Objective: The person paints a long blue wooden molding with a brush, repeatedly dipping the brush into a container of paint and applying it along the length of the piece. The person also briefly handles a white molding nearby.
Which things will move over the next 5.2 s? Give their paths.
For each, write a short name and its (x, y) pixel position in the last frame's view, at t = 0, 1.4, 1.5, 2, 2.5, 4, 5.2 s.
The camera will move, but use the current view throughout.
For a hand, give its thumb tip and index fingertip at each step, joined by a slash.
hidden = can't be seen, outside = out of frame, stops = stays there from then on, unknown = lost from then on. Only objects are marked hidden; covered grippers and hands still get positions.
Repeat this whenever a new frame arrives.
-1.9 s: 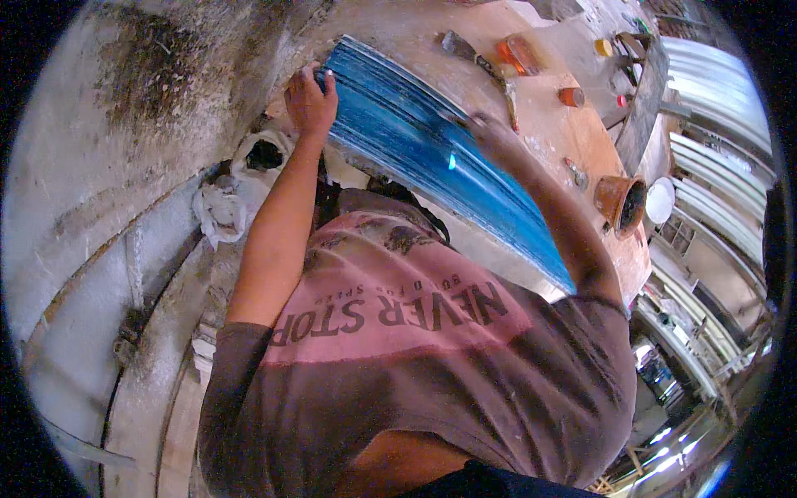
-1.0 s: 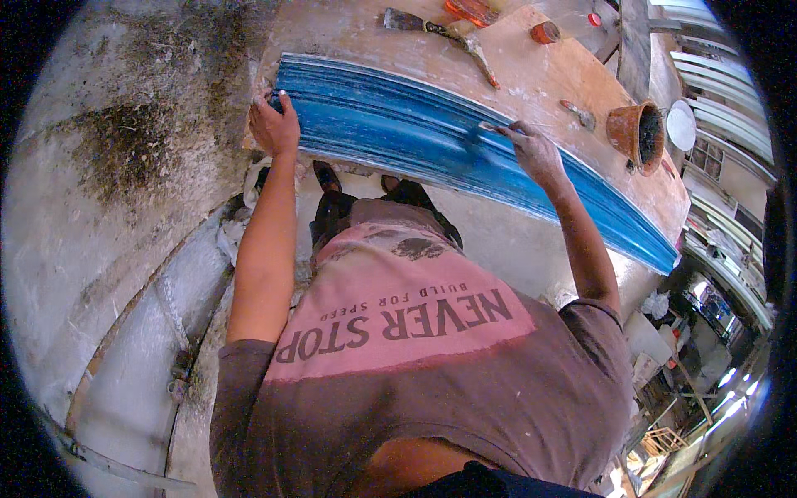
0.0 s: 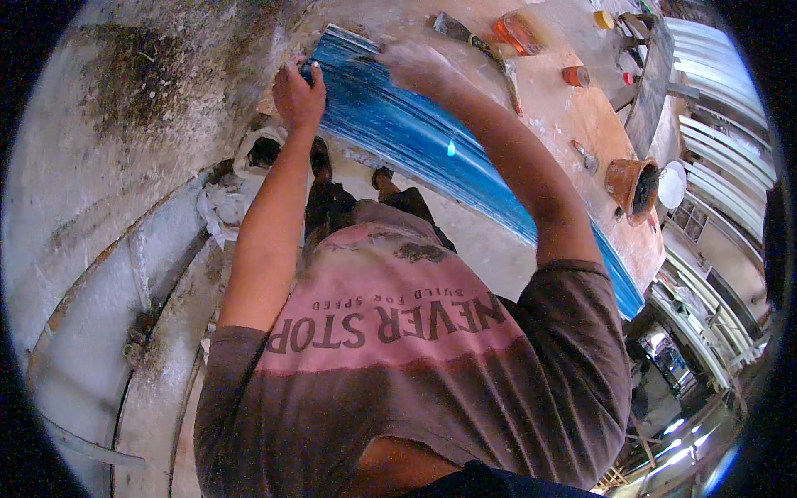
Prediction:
small dark-handled paintbrush: (370, 57) (393, 95) (391, 95) (404, 95) (460, 138) (446, 127) (443, 123)
left hand: (316, 65)/(301, 59) (325, 65)/(315, 52) (331, 69)/(327, 54) (365, 95)/(377, 80) (403, 118)/(421, 102) (374, 113)/(373, 96) (385, 108)/(392, 90)
right hand: (397, 71)/(386, 65) (391, 116)/(397, 112) (383, 114)/(389, 113) (392, 118)/(406, 108) (462, 155)/(461, 136) (469, 140)/(444, 124) (464, 134)/(443, 118)

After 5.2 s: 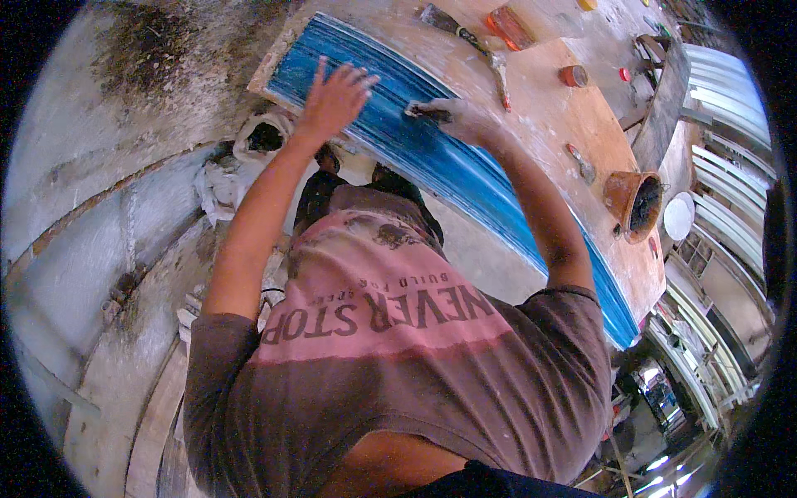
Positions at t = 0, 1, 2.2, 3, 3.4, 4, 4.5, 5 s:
small dark-handled paintbrush: (423, 112) (399, 59) (397, 58) (367, 43) (350, 28) (390, 69) (381, 56) (376, 49)
left hand: (366, 93)/(375, 76) (313, 68)/(305, 49) (321, 68)/(310, 48) stops
right hand: (444, 124)/(424, 108) (405, 53)/(414, 52) (407, 50)/(415, 46) (381, 38)/(383, 33) (360, 24)/(362, 19) (392, 74)/(388, 61) (382, 66)/(378, 55) (376, 63)/(373, 50)

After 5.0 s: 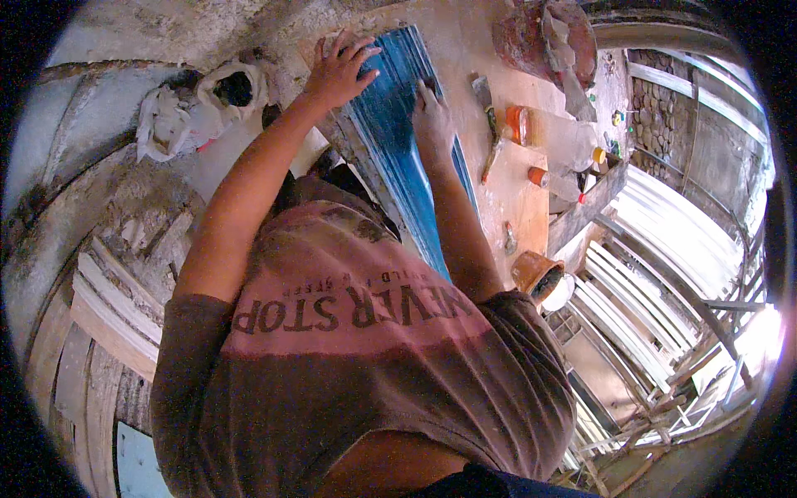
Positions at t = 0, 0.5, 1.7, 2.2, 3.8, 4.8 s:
small dark-handled paintbrush: (427, 86) (421, 81) (410, 48) (454, 192) (381, 108) (389, 123)
left hand: (376, 72)/(378, 48) (374, 72)/(375, 48) (371, 69)/(380, 43) (408, 117)/(409, 93) (332, 91)/(337, 60) (332, 88)/(340, 58)
right hand: (421, 98)/(423, 85) (417, 94)/(418, 78) (394, 63)/(398, 50) (444, 205)/(457, 188) (383, 133)/(374, 108) (397, 147)/(386, 122)

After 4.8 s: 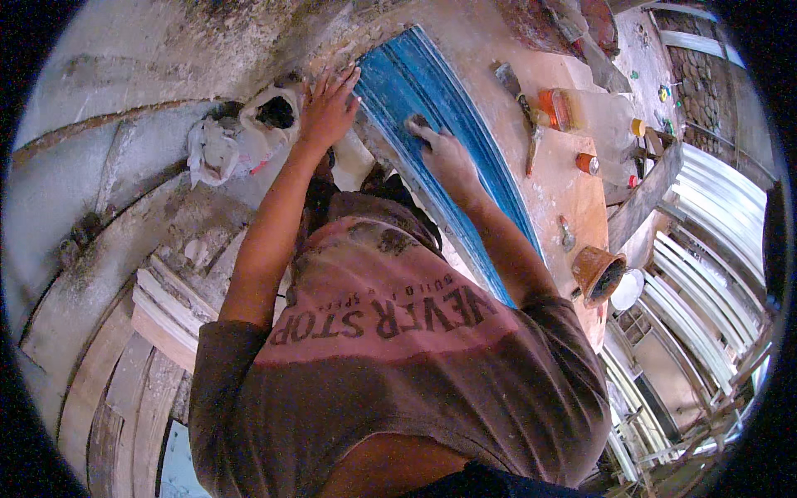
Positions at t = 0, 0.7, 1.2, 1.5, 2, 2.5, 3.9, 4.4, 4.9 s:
small dark-handled paintbrush: (417, 126) (400, 98) (377, 67) (373, 71) (392, 82) (389, 89) (424, 84) (461, 205) (432, 159)
left hand: (357, 100)/(358, 70) (335, 86)/(323, 62) (347, 95)/(334, 69) (357, 99)/(351, 69) (353, 101)/(354, 72) (348, 95)/(349, 69) (352, 96)/(347, 71) (352, 100)/(347, 70) (397, 153)/(399, 123)
right hand: (429, 149)/(414, 125) (407, 117)/(393, 95) (390, 99)/(377, 73) (383, 94)/(372, 72) (393, 97)/(385, 75) (395, 108)/(382, 87) (420, 97)/(429, 75) (457, 216)/(459, 206) (431, 170)/(437, 169)

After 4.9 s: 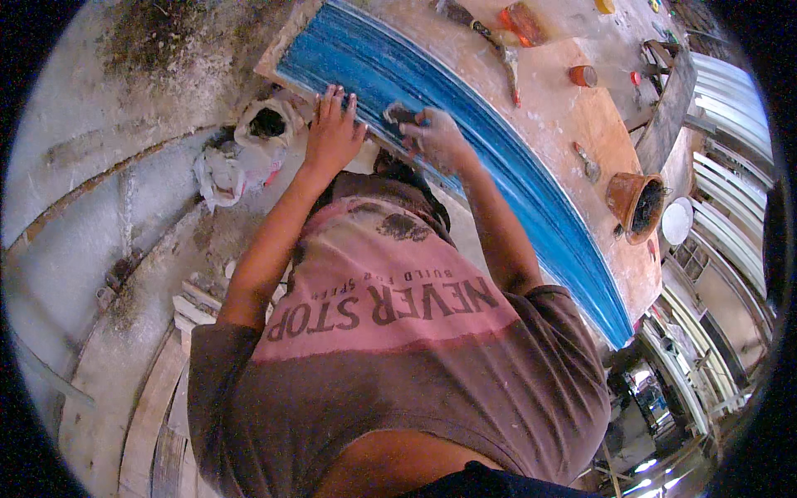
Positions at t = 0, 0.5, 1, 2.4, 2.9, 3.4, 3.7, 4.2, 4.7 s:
small dark-handled paintbrush: (401, 116) (405, 119) (396, 112) (476, 151) (501, 186) (519, 237) (459, 178) (545, 260) (544, 264)
left hand: (361, 121)/(351, 93) (366, 120)/(359, 97) (366, 123)/(365, 94) (381, 109)/(384, 85) (397, 117)/(413, 98) (370, 124)/(356, 91) (380, 128)/(369, 99) (444, 171)/(437, 152) (519, 238)/(537, 229)
right hand: (402, 127)/(411, 124) (405, 126)/(414, 132) (396, 129)/(409, 135) (487, 166)/(475, 149) (506, 209)/(506, 186) (525, 253)/(522, 239) (474, 193)/(465, 178) (548, 274)/(547, 262) (535, 278)/(544, 266)

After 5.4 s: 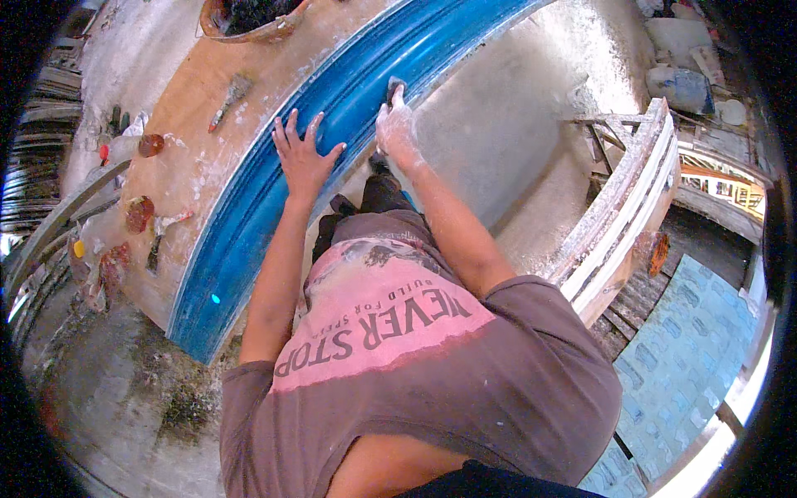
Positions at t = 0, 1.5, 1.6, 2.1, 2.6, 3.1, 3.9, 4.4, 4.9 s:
small dark-handled paintbrush: (395, 91) (493, 14) (493, 11) outside outside outside (457, 9) (437, 11) (429, 6)
left hand: (342, 146)/(322, 117) (416, 77)/(402, 40) (420, 71)/(405, 37) (468, 36)/(458, 12) (424, 50)/(410, 34) (374, 64)/(368, 62) (391, 56)/(385, 51) (348, 88)/(341, 87) (345, 88)/(342, 86)
right hand: (387, 105)/(405, 89) (474, 18)/(481, 20) (481, 16)/(483, 17) outside outside outside (471, 20)/(463, 13) (459, 15)/(443, 7) outside/(431, 2)

